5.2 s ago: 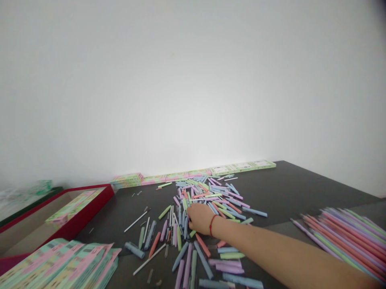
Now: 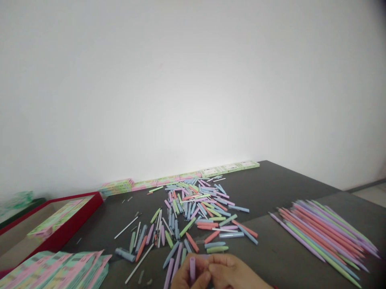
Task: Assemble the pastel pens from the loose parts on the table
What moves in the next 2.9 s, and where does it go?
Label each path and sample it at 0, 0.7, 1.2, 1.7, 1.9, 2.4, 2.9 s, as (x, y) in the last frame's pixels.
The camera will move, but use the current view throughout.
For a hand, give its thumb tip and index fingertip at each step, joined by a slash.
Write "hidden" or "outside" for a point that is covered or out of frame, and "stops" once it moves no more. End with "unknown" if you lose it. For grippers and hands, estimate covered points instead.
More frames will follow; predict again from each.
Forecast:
purple pen barrel: hidden hidden hidden (194, 269) (195, 269) (190, 270) (181, 265)
small purple pen tip piece: hidden hidden (215, 269) (207, 262) (209, 263) (214, 270) (207, 283)
right hand: (207, 270)/(207, 276) (216, 255)/(202, 231) (216, 255)/(201, 230) (212, 261)/(203, 254) (211, 261)/(204, 258) (216, 269)/(214, 272) (208, 281)/(209, 281)

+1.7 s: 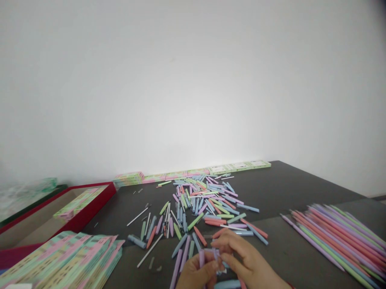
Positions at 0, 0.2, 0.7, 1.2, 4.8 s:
purple pen barrel: (202, 261) (203, 260) (198, 261) (190, 256) hidden
small purple pen tip piece: (215, 255) (217, 257) (222, 264) (214, 276) hidden
left hand: (216, 262)/(218, 271) (219, 263)/(219, 275) (219, 264)/(211, 273) (202, 243)/(200, 254) unknown
right hand: (220, 255)/(211, 247) (219, 255)/(212, 252) (224, 263)/(222, 266) (215, 273)/(217, 273) (222, 239)/(223, 244)

